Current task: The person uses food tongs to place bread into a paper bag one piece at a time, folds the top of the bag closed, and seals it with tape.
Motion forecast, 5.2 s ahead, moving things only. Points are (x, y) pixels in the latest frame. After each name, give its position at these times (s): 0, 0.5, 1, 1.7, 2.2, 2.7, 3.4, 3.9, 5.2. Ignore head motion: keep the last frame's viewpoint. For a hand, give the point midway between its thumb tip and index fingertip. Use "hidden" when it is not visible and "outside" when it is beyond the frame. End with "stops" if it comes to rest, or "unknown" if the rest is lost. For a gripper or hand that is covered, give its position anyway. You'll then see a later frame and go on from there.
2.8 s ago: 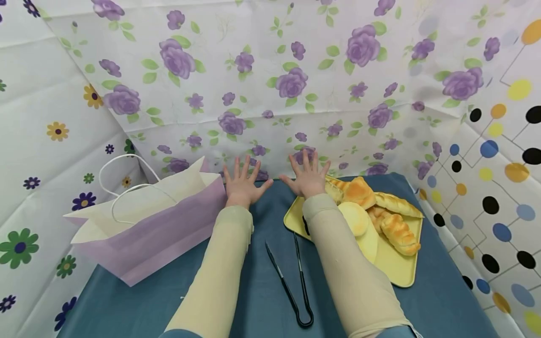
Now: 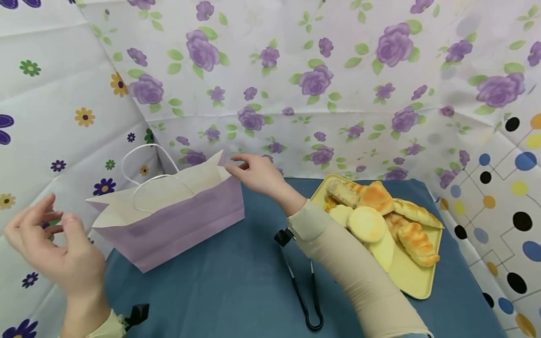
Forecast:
purple paper bag: (169, 212) (168, 213) (175, 212) (185, 213) (193, 214) (195, 213) (192, 215) (193, 215) (204, 218)
left hand: (66, 204) (117, 205) (124, 213) (129, 210) (138, 212) (141, 206) (136, 209) (139, 207) (151, 212)
right hand: (226, 163) (217, 176) (224, 183) (237, 209) (245, 197) (244, 194) (243, 196) (256, 197) (303, 259)

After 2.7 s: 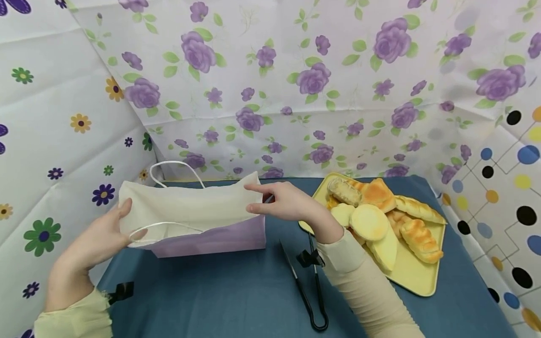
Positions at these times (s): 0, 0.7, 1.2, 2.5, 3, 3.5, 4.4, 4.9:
purple paper bag: (194, 217) (192, 218) (193, 219) (204, 221) (202, 224) stops
black food tongs: (308, 284) (308, 284) (308, 284) (308, 284) (305, 278) (307, 280) (318, 258) (366, 239)
left hand: (140, 211) (135, 215) (138, 212) (150, 217) (145, 218) stops
right hand: (244, 196) (243, 198) (256, 199) (305, 259) (291, 270) (303, 267) (326, 258) (368, 245)

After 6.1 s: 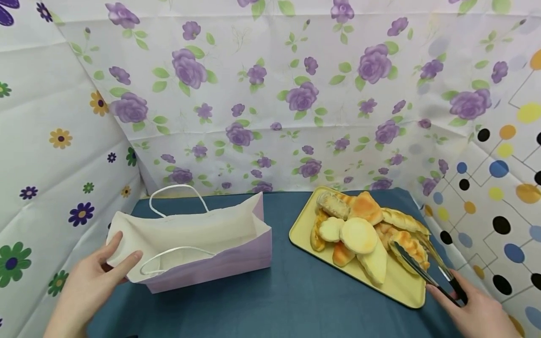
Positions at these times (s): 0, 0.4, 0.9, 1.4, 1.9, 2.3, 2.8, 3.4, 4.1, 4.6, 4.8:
black food tongs: (431, 269) (429, 270) (426, 270) (426, 273) (427, 275) (428, 271) (420, 241) (373, 212) (310, 204) (276, 212) (264, 217)
ridged golden bread roll: (410, 252) (410, 252) (410, 252) (409, 252) (407, 252) (409, 246) (400, 214) (347, 188) (271, 187) (232, 202) (221, 216)
right hand: (430, 278) (430, 281) (424, 293) (426, 288) (429, 285) (430, 278) (421, 247) (372, 218) (313, 210) (279, 217) (269, 222)

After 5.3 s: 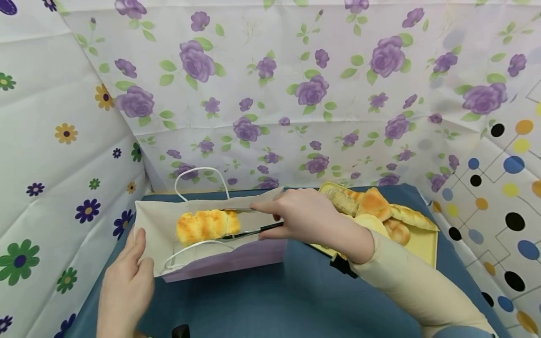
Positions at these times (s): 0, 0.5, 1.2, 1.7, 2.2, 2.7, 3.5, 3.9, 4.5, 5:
black food tongs: (249, 223) (232, 230) (230, 245) (234, 253) (228, 251) (220, 242) (218, 237) (222, 235) (237, 225) (269, 223)
ridged golden bread roll: (207, 226) (200, 240) (207, 254) (209, 262) (212, 259) (201, 249) stops
right hand: (253, 224) (237, 234) (242, 245) (244, 249) (242, 246) (234, 243) (231, 241) (230, 238) (241, 228) (274, 225)

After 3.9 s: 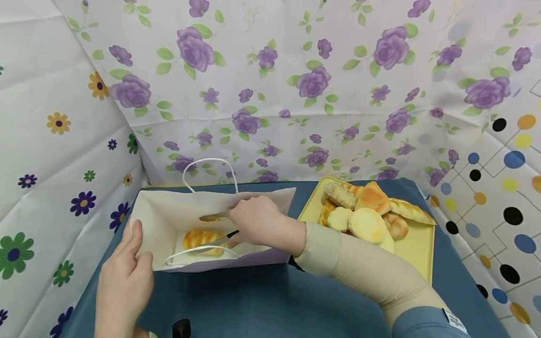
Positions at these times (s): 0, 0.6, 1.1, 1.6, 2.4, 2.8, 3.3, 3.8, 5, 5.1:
black food tongs: (221, 229) (238, 219) (270, 217) (318, 204) (367, 231) (393, 233) (433, 211) (431, 209) (433, 215) (433, 215)
right hand: (229, 232) (241, 222) (275, 220) (320, 212) (366, 238) (393, 239) (437, 218) (428, 214) unknown

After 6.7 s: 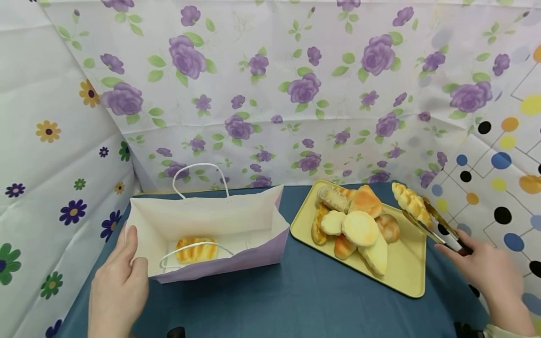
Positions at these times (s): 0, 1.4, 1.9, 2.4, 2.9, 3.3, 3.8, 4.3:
black food tongs: (440, 230) (387, 223) (369, 220) (355, 214) (343, 204) (326, 199) (286, 211) (263, 220)
pointed twisted bread: (412, 205) (362, 191) (341, 188) (327, 180) (310, 167) (287, 165) (232, 193) (212, 221)
right hand: (441, 236) (387, 230) (367, 226) (357, 221) (345, 213) (328, 211) (293, 218) (268, 222)

